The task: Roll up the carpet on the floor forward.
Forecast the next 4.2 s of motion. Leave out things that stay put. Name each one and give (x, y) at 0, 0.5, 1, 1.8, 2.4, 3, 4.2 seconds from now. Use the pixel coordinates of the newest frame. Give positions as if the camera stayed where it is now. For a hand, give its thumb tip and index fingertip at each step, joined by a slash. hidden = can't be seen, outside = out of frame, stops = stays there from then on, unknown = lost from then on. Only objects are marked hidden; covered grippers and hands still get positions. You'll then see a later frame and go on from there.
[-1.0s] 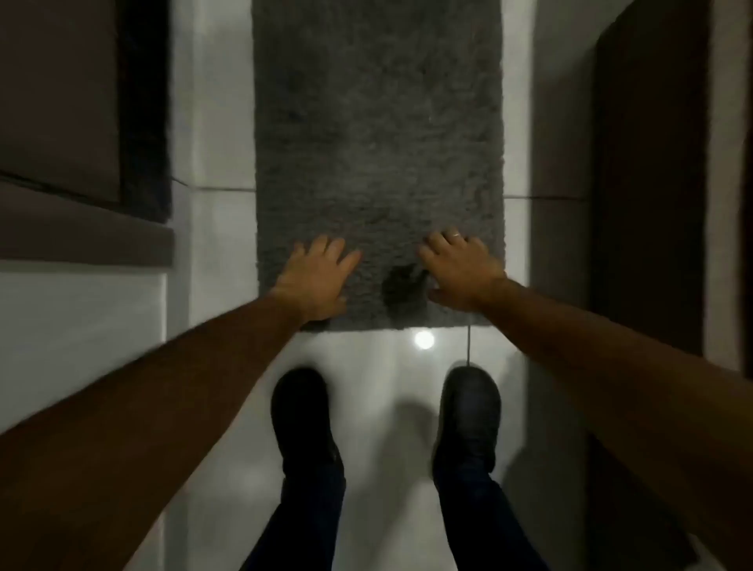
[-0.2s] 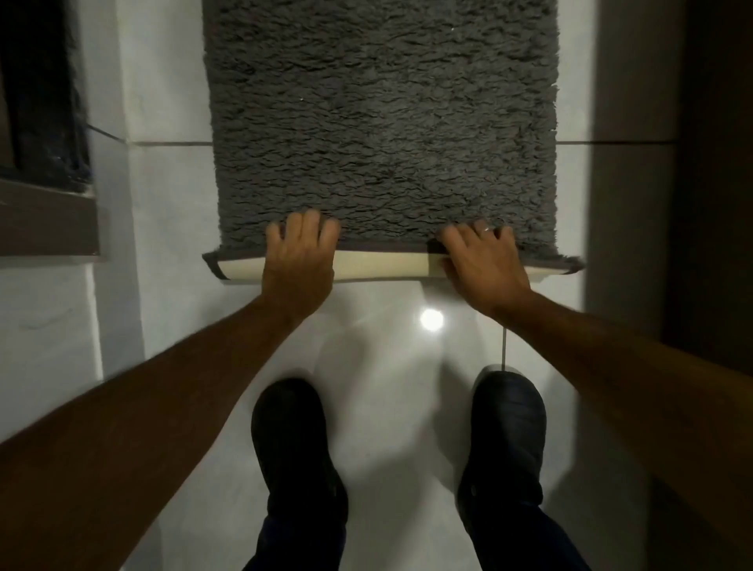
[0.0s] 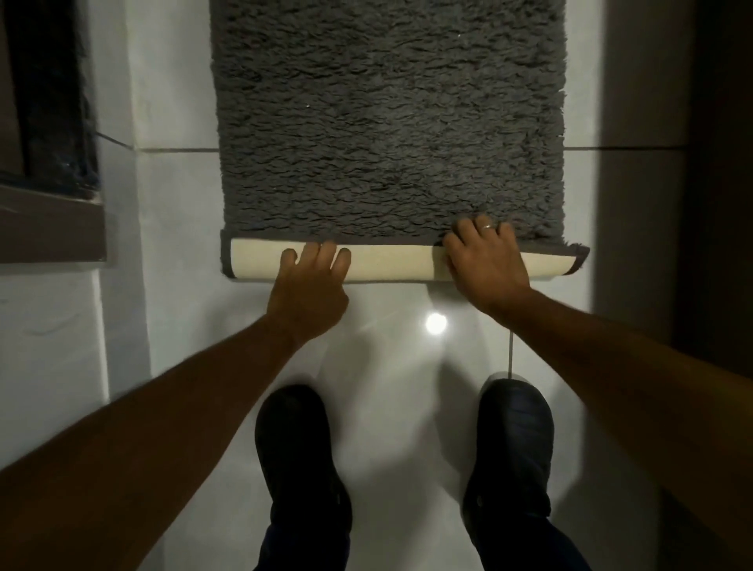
gray shaggy carpet with cream backing: (391, 141) (389, 134) (387, 133) (385, 125) (394, 138) (393, 216) (381, 181)
left hand: (335, 287)/(334, 259) (322, 289)/(329, 265) (344, 320)/(321, 244) (314, 277)/(306, 243) (369, 315)/(333, 235) (339, 327)/(342, 267) (358, 203)/(333, 157)
right hand: (453, 258)/(456, 240) (469, 281)/(459, 256) (450, 274)/(464, 228) (446, 261)/(459, 230) (445, 260)/(474, 208) (463, 318)/(465, 258) (361, 151)/(383, 133)

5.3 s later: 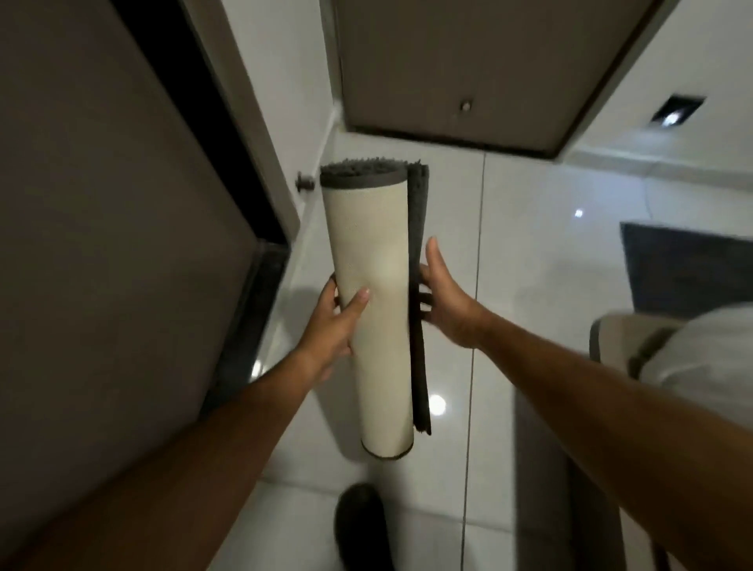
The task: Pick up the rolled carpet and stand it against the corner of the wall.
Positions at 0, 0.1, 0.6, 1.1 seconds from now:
gray shaggy carpet with cream backing: (378, 306) (381, 226) (391, 35) (362, 10)
left hand: (370, 287)/(356, 268) (376, 211)/(355, 200) outside outside
right hand: (422, 244)/(397, 260) (403, 174)/(401, 183) outside outside

